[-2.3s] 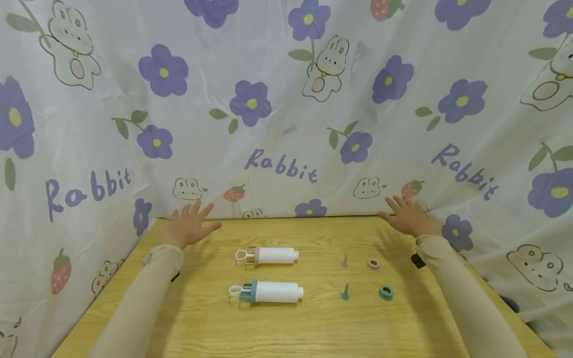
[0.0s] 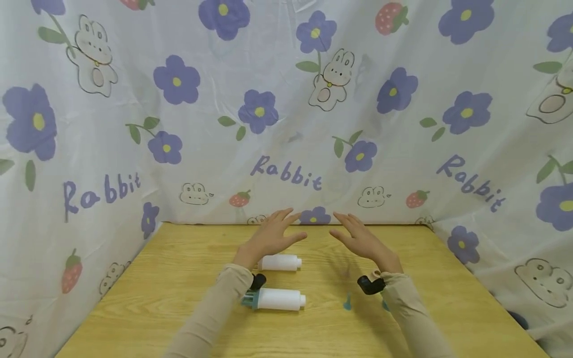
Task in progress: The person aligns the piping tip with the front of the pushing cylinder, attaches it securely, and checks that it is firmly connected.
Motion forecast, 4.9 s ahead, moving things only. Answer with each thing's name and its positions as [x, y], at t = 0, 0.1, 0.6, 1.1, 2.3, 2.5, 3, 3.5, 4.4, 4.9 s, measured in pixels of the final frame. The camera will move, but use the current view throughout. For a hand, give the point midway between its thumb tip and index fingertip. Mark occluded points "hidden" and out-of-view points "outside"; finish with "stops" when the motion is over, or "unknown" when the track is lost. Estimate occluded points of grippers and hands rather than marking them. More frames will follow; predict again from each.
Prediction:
pink piping tip: [347, 271] [347, 271] [347, 271] [347, 271] [346, 266] [346, 265] [306, 221] [301, 219] hidden hidden
pink coupler ring: [377, 272] [377, 272] [377, 272] [377, 272] hidden hidden [345, 231] [327, 214] [316, 221] [321, 218]
left hand: [296, 223] [295, 222] [305, 222] [340, 255] [340, 263] [340, 255] [299, 223] [289, 217] [306, 214] [311, 215]
right hand: [324, 221] [324, 221] [341, 235] [357, 252] [364, 271] [363, 271] [334, 231] [318, 213] [306, 220] [310, 218]

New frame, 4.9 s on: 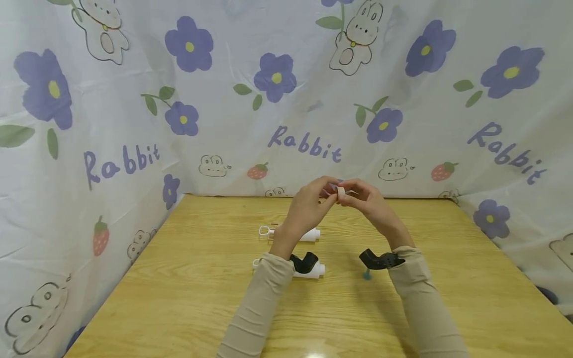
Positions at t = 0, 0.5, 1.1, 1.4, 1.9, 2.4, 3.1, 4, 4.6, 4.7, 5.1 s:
white piping syringe with pink collar: [306, 236] [306, 236] [306, 236] [292, 232] [291, 230] [298, 204] [311, 201] [314, 202] stops
pink coupler ring: [341, 193] [345, 193] [343, 194] [342, 196] [344, 196] [343, 201] [342, 201] [346, 203] [346, 204] [346, 205] [350, 202]
left hand: [332, 189] [295, 218] [262, 211] [275, 226] [275, 227] [278, 204] [287, 199] [291, 200] stops
right hand: [330, 192] [334, 192] [333, 194] [333, 194] [334, 194] [333, 200] [332, 201] [334, 200] [335, 205] [336, 206] [341, 198]

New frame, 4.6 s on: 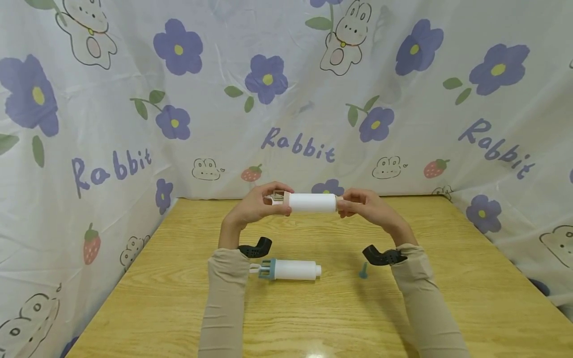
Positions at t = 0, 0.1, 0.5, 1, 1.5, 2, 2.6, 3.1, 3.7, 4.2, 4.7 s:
white piping syringe with pink collar: [306, 203] [306, 204] [309, 202] [308, 200] [307, 199] [310, 201] [312, 216] [314, 233] stops
pink piping tip: hidden hidden [352, 202] [354, 199] [352, 197] [355, 200] [349, 216] [349, 236] stops
pink coupler ring: [339, 204] [340, 205] [344, 202] [342, 200] [341, 198] [343, 201] [339, 216] [340, 235] stops
left hand: [284, 201] [285, 203] [287, 202] [286, 200] [285, 198] [289, 201] [291, 214] [295, 230] [292, 233] [311, 218] [358, 253]
right hand: [329, 205] [329, 206] [334, 198] [332, 200] [330, 198] [331, 200] [330, 217] [331, 233] [334, 227] [363, 215] [375, 247]

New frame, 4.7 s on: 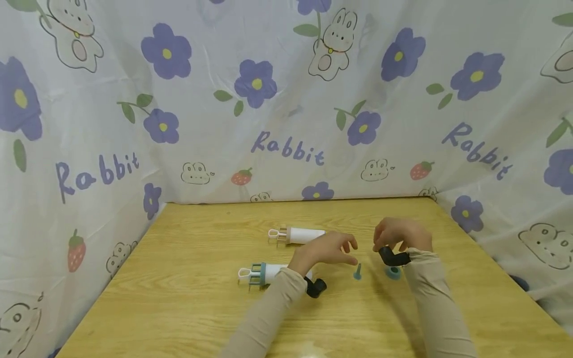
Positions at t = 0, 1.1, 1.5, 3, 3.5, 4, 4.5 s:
teal piping tip: [357, 272] [356, 269] [354, 261] [287, 194] [293, 188] [304, 194] [324, 191]
teal coupler ring: [394, 271] [369, 263] [362, 260] [333, 189] [331, 190] [316, 197] [318, 191]
left hand: [347, 254] [347, 273] [345, 269] [276, 195] [281, 190] [294, 194] [311, 191]
right hand: [364, 247] [371, 268] [352, 266] [321, 190] [320, 191] [306, 197] [308, 192]

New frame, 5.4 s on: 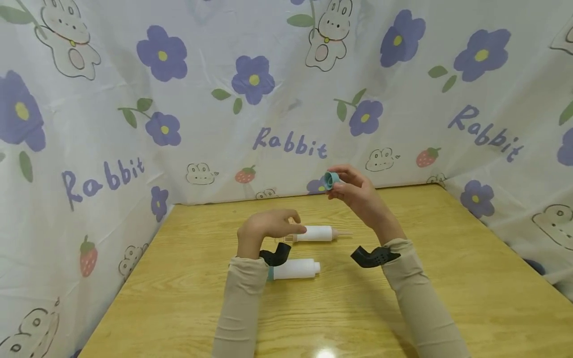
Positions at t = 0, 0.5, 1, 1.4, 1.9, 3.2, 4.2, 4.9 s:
white piping syringe with teal collar: [288, 270] [288, 270] [288, 270] [290, 266] [293, 238] [287, 194] [293, 196] [300, 200]
teal piping tip: [343, 180] hidden hidden hidden hidden [345, 188] [349, 191] [354, 198]
teal coupler ring: [330, 181] [322, 198] [326, 244] [326, 245] [321, 227] [330, 191] [337, 191] [343, 198]
left hand: [298, 225] [292, 236] [281, 265] [276, 269] [276, 234] [267, 192] [276, 193] [282, 196]
right hand: [322, 179] [312, 196] [314, 241] [316, 242] [311, 222] [320, 190] [324, 194] [328, 189]

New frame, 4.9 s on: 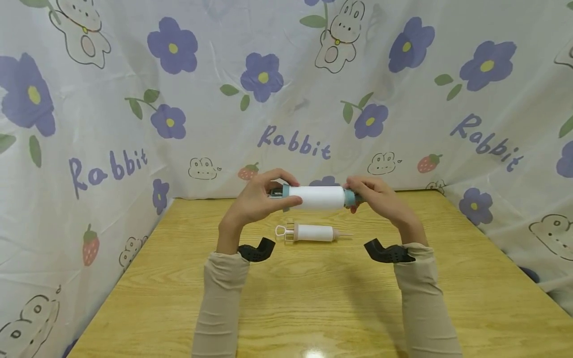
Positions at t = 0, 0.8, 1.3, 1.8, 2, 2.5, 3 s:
left hand: [290, 194] [285, 191] [289, 194] [287, 194] [289, 195] [289, 193] [295, 205]
right hand: [335, 189] [335, 188] [335, 198] [331, 200] [332, 200] [334, 195] [331, 207]

